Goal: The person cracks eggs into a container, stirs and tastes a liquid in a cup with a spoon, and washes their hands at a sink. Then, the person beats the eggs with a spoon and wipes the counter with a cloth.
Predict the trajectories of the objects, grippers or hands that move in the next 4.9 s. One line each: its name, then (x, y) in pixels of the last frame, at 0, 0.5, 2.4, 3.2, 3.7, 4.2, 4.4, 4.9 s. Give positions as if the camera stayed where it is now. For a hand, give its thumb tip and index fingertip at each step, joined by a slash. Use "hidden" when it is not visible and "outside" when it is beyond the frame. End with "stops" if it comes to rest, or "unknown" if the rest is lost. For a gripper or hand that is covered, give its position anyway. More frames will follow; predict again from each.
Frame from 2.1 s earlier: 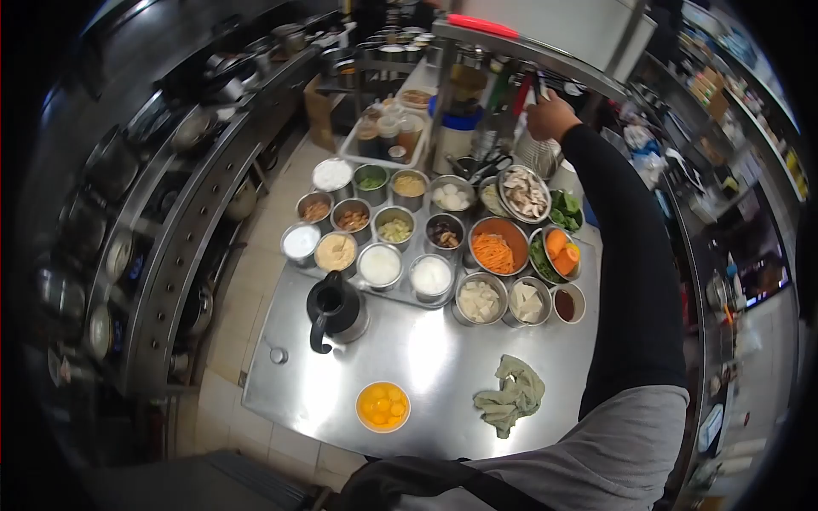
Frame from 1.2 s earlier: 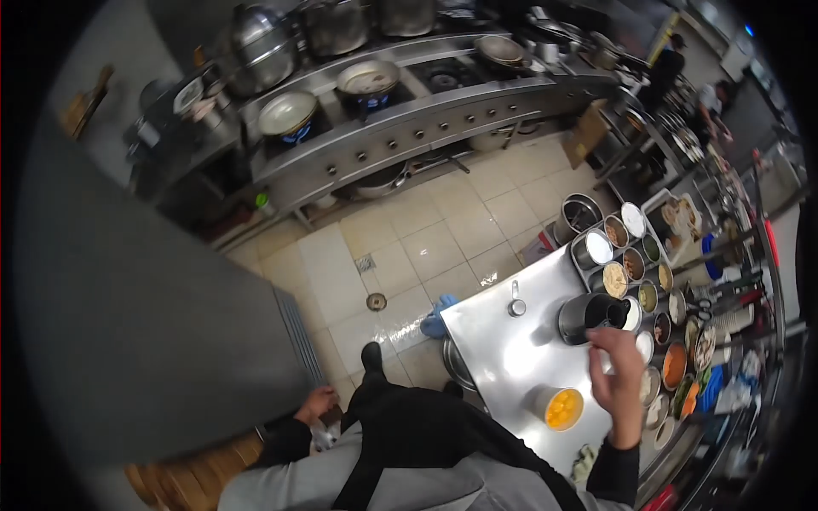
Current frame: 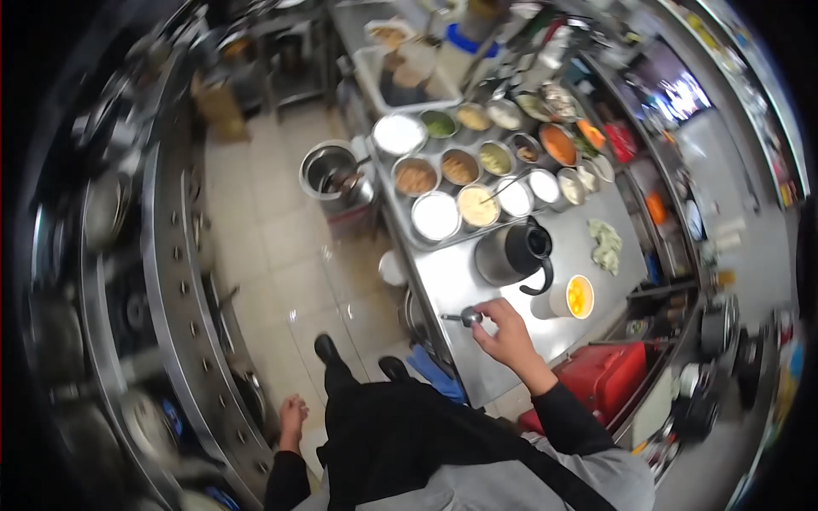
small metal measuring scoop: (467, 317) (445, 301) (275, 296) (546, 40) (570, 33) (554, 30) stops
left hand: (299, 399)/(299, 395) (409, 269)/(411, 265) (271, 295)/(269, 297) (230, 287)/(233, 291) (242, 317)/(244, 323) (248, 316)/(249, 322) (243, 322)/(244, 328) (237, 330)/(238, 337)
right hand: (478, 326)/(478, 311) (425, 299)/(447, 292) (333, 281)/(337, 280) (533, 34)/(543, 38) (567, 30)/(571, 36) (553, 28)/(559, 31) (549, 32)/(554, 35) (551, 26)/(558, 28)

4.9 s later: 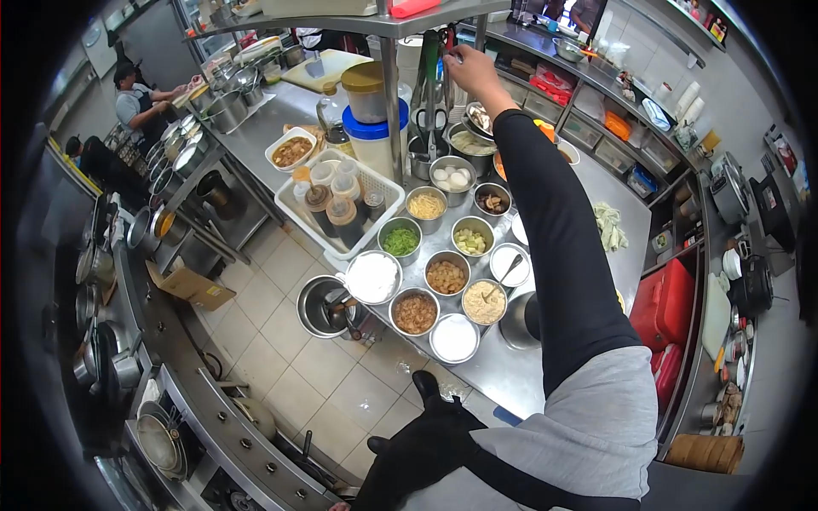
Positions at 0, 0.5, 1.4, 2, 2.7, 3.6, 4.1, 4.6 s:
white paper cup of brown drink: hidden hidden (474, 349) (402, 392) (295, 505) hidden outside (335, 510)
metal tablespoon: hidden hidden (481, 356) (397, 412) outside hidden hidden outside
left hand: (341, 485)/(345, 489) (347, 498)/(353, 502) (369, 492)/(370, 489) (402, 437)/(370, 416) outside/(268, 494) unknown
right hand: (445, 58)/(452, 53) (436, 122)/(452, 110) (479, 357)/(482, 360) (408, 406)/(405, 401) (396, 434)/(401, 439) (431, 404)/(439, 406) (426, 405)/(434, 404) (359, 509)/(349, 488)

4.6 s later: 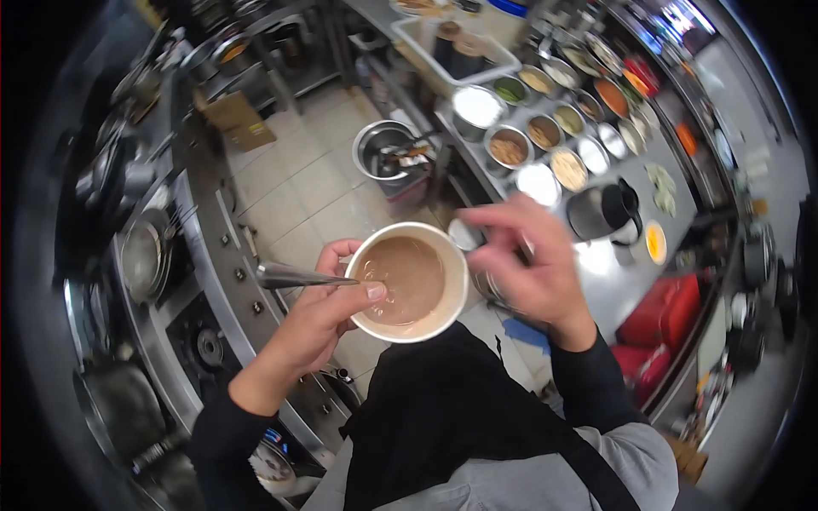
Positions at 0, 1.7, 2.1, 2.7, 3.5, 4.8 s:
white paper cup of brown drink: (406, 281) (494, 260) hidden hidden hidden hidden
metal tablespoon: (320, 278) (598, 394) (537, 475) outside outside outside
left hand: (380, 288)/(372, 251) (490, 257)/(484, 244) (493, 261)/(502, 254) (511, 395)/(516, 389) outside outside
right hand: (475, 255)/(476, 215) (604, 416)/(602, 410) (529, 494)/(529, 492) outside outside outside

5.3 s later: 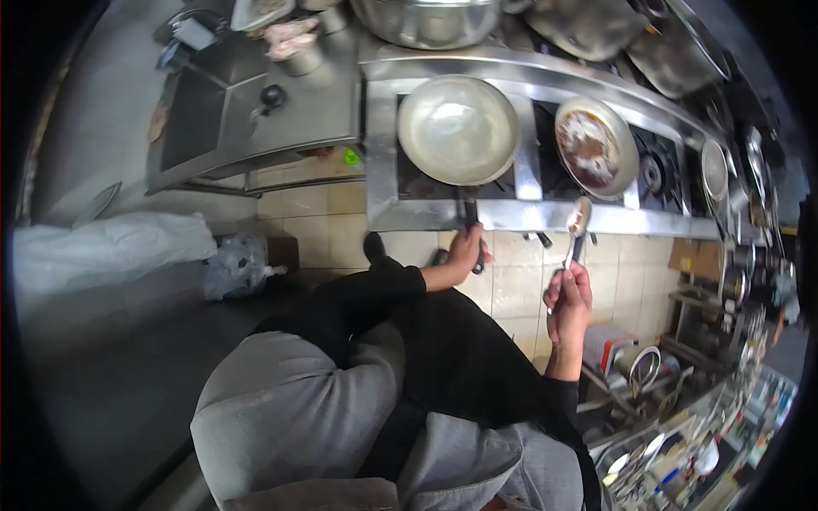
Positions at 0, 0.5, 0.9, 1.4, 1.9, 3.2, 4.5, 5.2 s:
metal tablespoon: (570, 250) (507, 184) (355, 97) (273, 78) (209, 79) (212, 56) (354, 223) (357, 316)
black thermos lid: (271, 97) (271, 97) (271, 97) (271, 97) hidden hidden (234, 65) (237, 54)
left hand: (481, 225)/(482, 234) (284, 213)/(284, 223) (250, 242)/(251, 239) (174, 101)/(172, 96) (219, 34)/(219, 39) (226, 27)/(231, 32) (231, 59)/(234, 53) (230, 41)/(237, 42)
right hand: (570, 274)/(569, 267) (512, 200)/(508, 195) (359, 108)/(357, 106) (274, 75)/(276, 78) (209, 70)/(213, 75) (213, 45)/(214, 47) (358, 207)/(362, 207) (368, 308)/(366, 308)

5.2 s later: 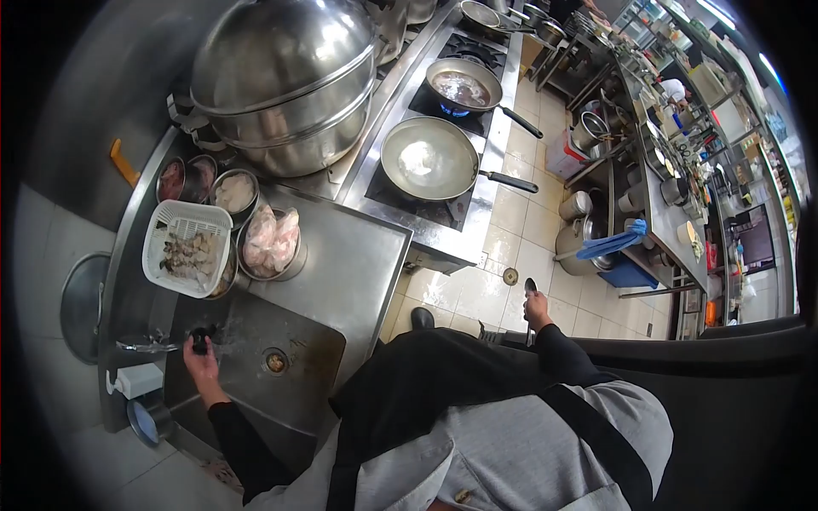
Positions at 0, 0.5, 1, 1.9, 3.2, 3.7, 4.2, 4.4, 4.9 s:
metal tablespoon: (530, 301) (524, 278) (523, 290) (542, 274) (628, 308) (681, 294) (704, 256) (705, 241) (694, 234)
black thermos lid: (201, 341) (199, 379) (172, 372) (301, 268) (636, 169) (667, 196) stops
left hand: (185, 336)/(188, 332) (186, 362)/(190, 361) (179, 359)/(178, 363) (295, 269)/(293, 259) (640, 173)/(638, 161) (674, 197)/(668, 183) (674, 201)/(670, 189) (673, 201)/(665, 187) (691, 241)/(688, 218)
right hand: (528, 290)/(526, 293) (519, 277)/(519, 288) (519, 292)/(522, 305) (541, 281)/(542, 285) (627, 308)/(619, 307) (679, 295)/(673, 292) (706, 264)/(703, 264) (709, 247)/(708, 247) (697, 237)/(697, 238)

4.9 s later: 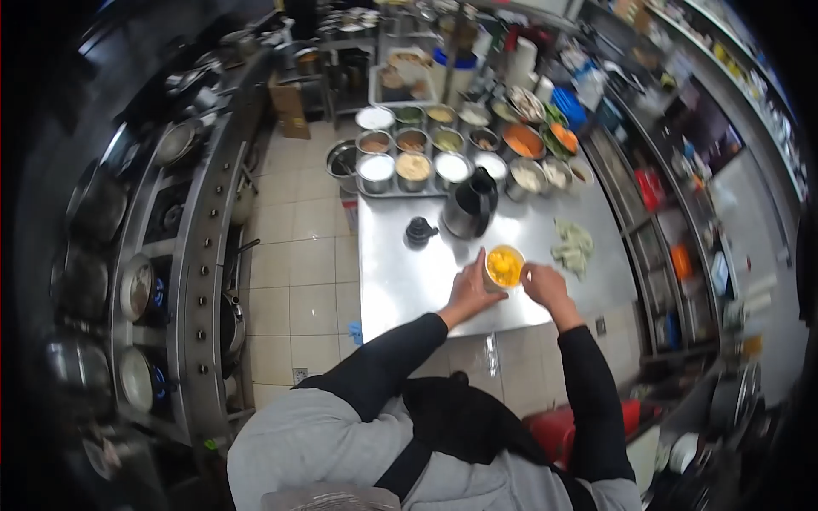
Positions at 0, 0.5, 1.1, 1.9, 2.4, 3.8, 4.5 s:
left hand: (504, 297)/(481, 249) (506, 295)/(481, 247) (506, 289)/(483, 243) (511, 288)/(488, 245) (506, 288)/(493, 242) stops

